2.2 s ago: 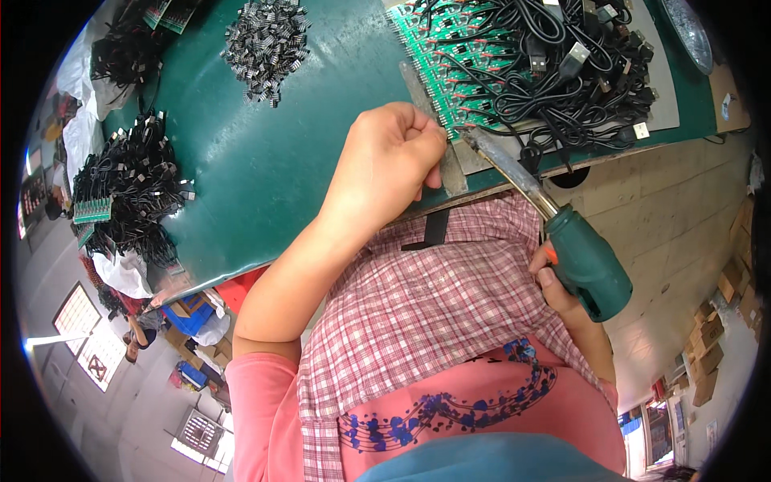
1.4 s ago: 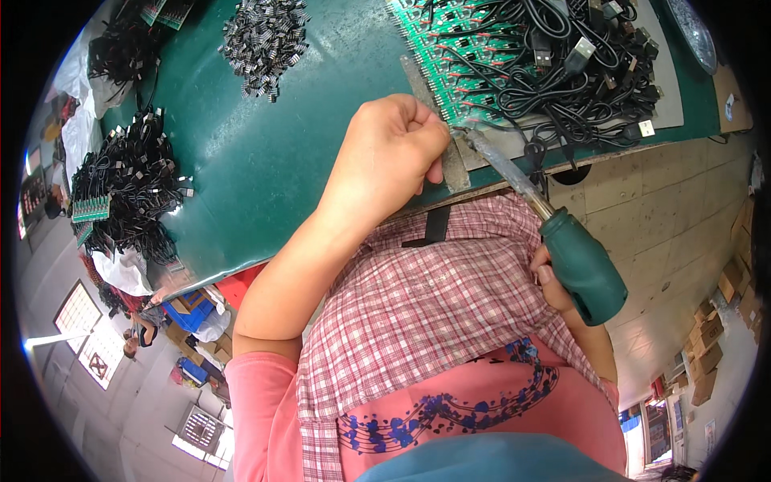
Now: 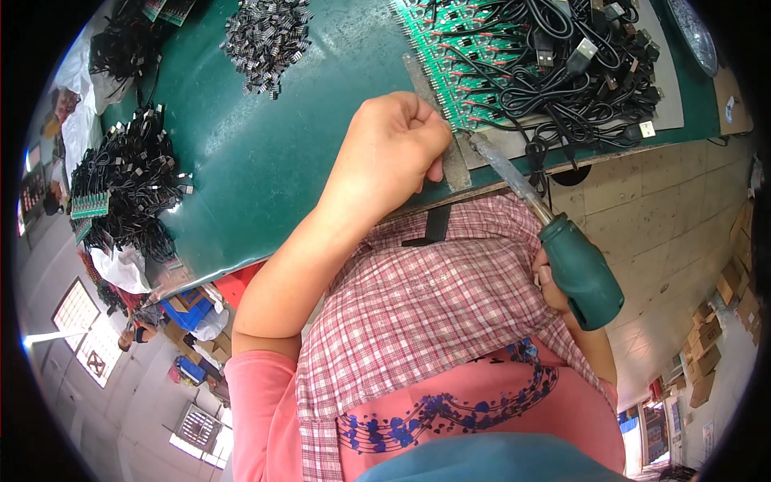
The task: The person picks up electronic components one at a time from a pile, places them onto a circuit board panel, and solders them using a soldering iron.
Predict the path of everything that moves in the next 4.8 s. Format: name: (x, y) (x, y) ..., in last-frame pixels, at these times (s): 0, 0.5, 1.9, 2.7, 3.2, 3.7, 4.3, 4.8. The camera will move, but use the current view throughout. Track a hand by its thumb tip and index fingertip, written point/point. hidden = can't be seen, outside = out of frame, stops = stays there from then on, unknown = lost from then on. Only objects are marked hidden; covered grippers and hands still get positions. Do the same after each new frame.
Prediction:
green soldering gun: (564, 242) (561, 245) (574, 245) (568, 241) (585, 236) hidden hidden hidden
green circuit board panel with black USB cables: (459, 53) (459, 53) (459, 53) (459, 53) (459, 53) (468, 56) (487, 46) hidden
left hand: (448, 124)/(440, 138) (446, 124)/(439, 137) (396, 100)/(409, 107) unknown
right hand: (539, 262)/(545, 262) (539, 262)/(542, 263) (541, 267)/(550, 263) (539, 264)/(549, 261) (545, 266)/(545, 256) (659, 86)/(623, 12) (627, 24)/outside unknown

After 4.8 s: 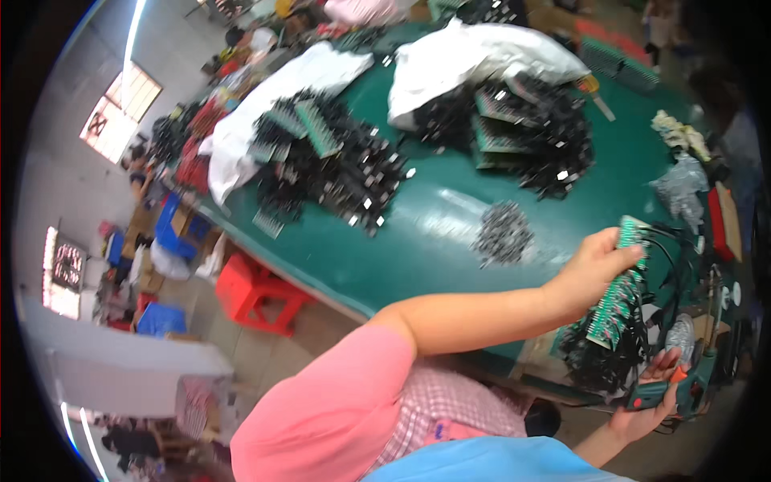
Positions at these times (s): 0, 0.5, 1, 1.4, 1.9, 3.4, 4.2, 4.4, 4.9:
green soldering gun: (696, 374) (681, 401) (674, 378) (657, 376) (616, 369) (632, 391) (613, 367) (609, 364) (608, 355)
green circuit board panel with black USB cables: (623, 289) (362, 53) (289, 129) (325, 142) stops
green circuit board panel with black USB cables: hidden (580, 322) (580, 322) (580, 322) (580, 325) (571, 322) (563, 325) (563, 326) (560, 319)
left hand: (639, 253)/(646, 250) (348, 22)/(357, 36) (266, 127)/(267, 136) (442, 184)/(446, 166) (540, 326)/(565, 324) (525, 373)/(555, 338) (537, 362)/(559, 307) stops
right hand: (675, 390)/(680, 361) (653, 412)/(666, 386) (645, 394)/(655, 372) (622, 404)/(631, 378) (581, 392)/(588, 370) (598, 412)/(606, 390) (578, 392)/(585, 371) (575, 389)/(582, 369) (571, 386)/(581, 363)

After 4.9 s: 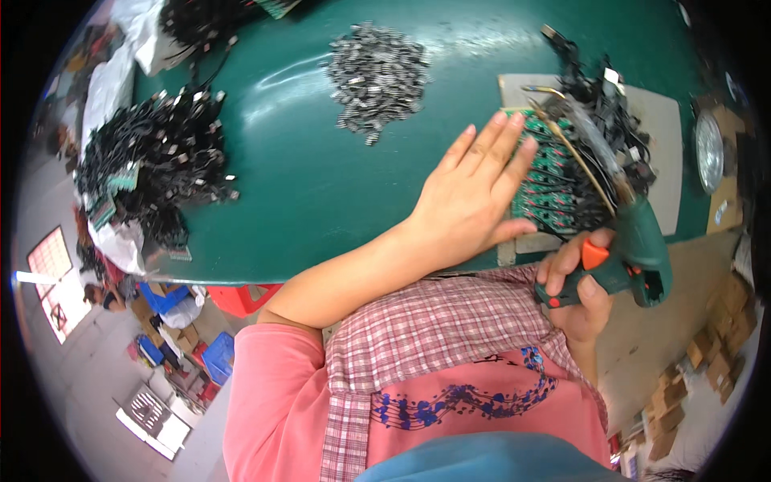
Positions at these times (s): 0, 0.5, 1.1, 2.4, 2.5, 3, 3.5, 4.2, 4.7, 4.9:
green soldering gun: (636, 223) (628, 221) (599, 189) (592, 239) (588, 243) (582, 244) (578, 238) (573, 249) (569, 252) (584, 254)
small black component with metal pins: hidden (379, 136) (442, 168) (490, 119) (500, 120) stops
left hand: (523, 227)/(532, 144) (375, 142)/(367, 140) (429, 171)/(433, 169) (486, 121)/(485, 132) (495, 116)/(490, 131) stops
right hand: (589, 290)/(594, 234) (582, 279)/(587, 227) (543, 251)/(563, 203) (554, 264)/(559, 242) (541, 274)/(540, 269) (538, 274)/(539, 269) (540, 270)/(542, 263) (533, 287)/(534, 272) (538, 273)/(542, 273) (539, 283)/(542, 280)

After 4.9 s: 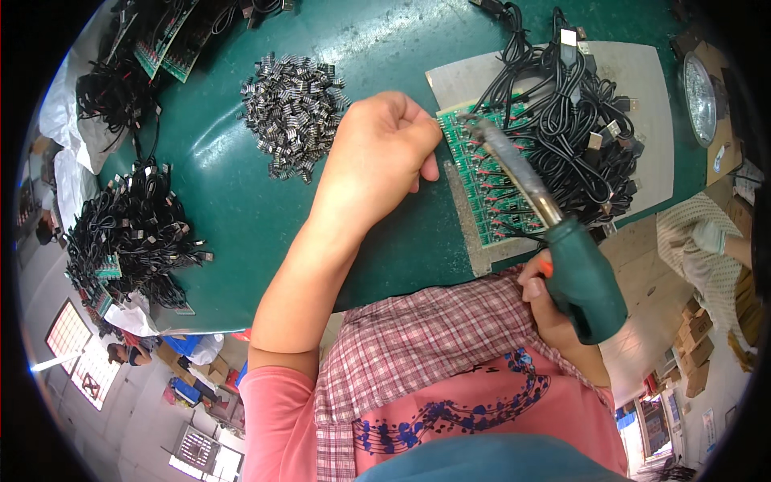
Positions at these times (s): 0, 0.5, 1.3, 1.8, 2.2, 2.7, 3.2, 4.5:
green soldering gun: (571, 246) (595, 190) (592, 179) (596, 173) (587, 193) (577, 219) (575, 206) (527, 281)
left hand: (439, 119)/(434, 135) (433, 121)/(436, 125) (315, 182)/(307, 172) (309, 187)/(299, 187) (321, 162)/(310, 169) (305, 164)/(298, 166) (392, 228)/(401, 215) (457, 348)/(455, 337)
right hand: (524, 286)/(528, 281) (552, 243)/(547, 228) (550, 236)/(543, 236) (564, 218)/(551, 211) (546, 246)/(554, 217) (530, 270)/(543, 236) (514, 263)/(525, 223) (486, 313)/(503, 276)

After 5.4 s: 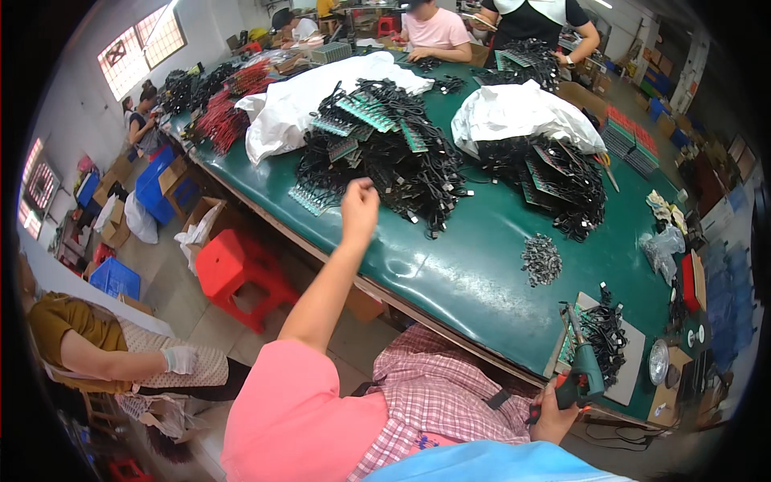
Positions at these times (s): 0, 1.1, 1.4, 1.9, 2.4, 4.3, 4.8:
green soldering gun: (585, 359) (595, 343) (588, 338) (606, 368) (585, 389) (571, 397) (567, 401)
small black component with metal pins: hidden (574, 356) (576, 344) (570, 321) (583, 303) stops
left hand: (377, 195)/(374, 187) (567, 364)/(566, 361) (568, 352)/(565, 350) (551, 332)/(551, 336) (569, 311)/(564, 316) stops
right hand: (552, 385)/(562, 373) (566, 369)/(577, 356) (563, 364)/(573, 352) (575, 383)/(584, 371) (561, 397)/(564, 391) (556, 397)/(555, 404) (548, 406)/(553, 402)

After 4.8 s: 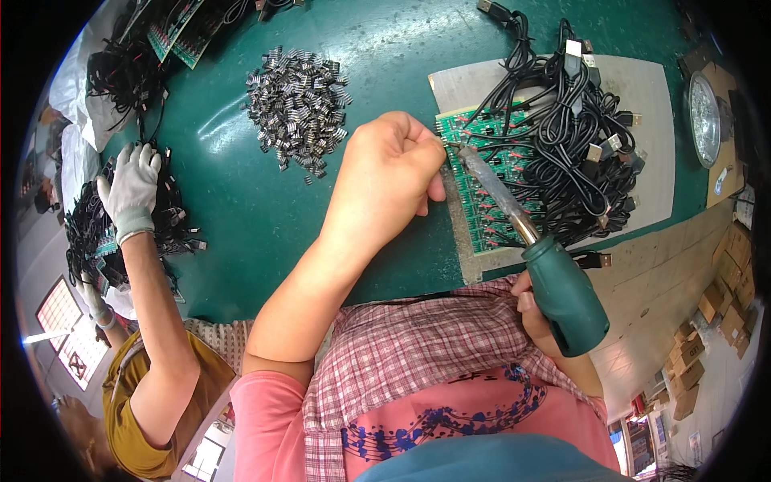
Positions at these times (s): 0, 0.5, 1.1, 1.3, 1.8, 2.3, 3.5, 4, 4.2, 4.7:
green soldering gun: (549, 263) (547, 267) (572, 258) (571, 250) (574, 245) (547, 221) (558, 263) (554, 259) (552, 261) (558, 271)
small black component with metal pins: hidden hidden hidden (298, 170) (404, 231) (496, 282) (444, 150) stops
left hand: (439, 140)/(437, 156) (439, 139)/(436, 154) (281, 153)/(294, 147) (294, 178)/(292, 168) (395, 230)/(391, 221) (480, 289)/(482, 279) (441, 148)/(439, 162) stops
right hand: (514, 295)/(522, 279) (515, 290)/(527, 285) (524, 292)/(524, 289) (525, 289)/(527, 280) (521, 289)/(521, 270) (497, 286)/(501, 269) (514, 299)/(524, 284) (514, 293)/(524, 279) (516, 290)/(525, 280) (515, 294)/(526, 286)

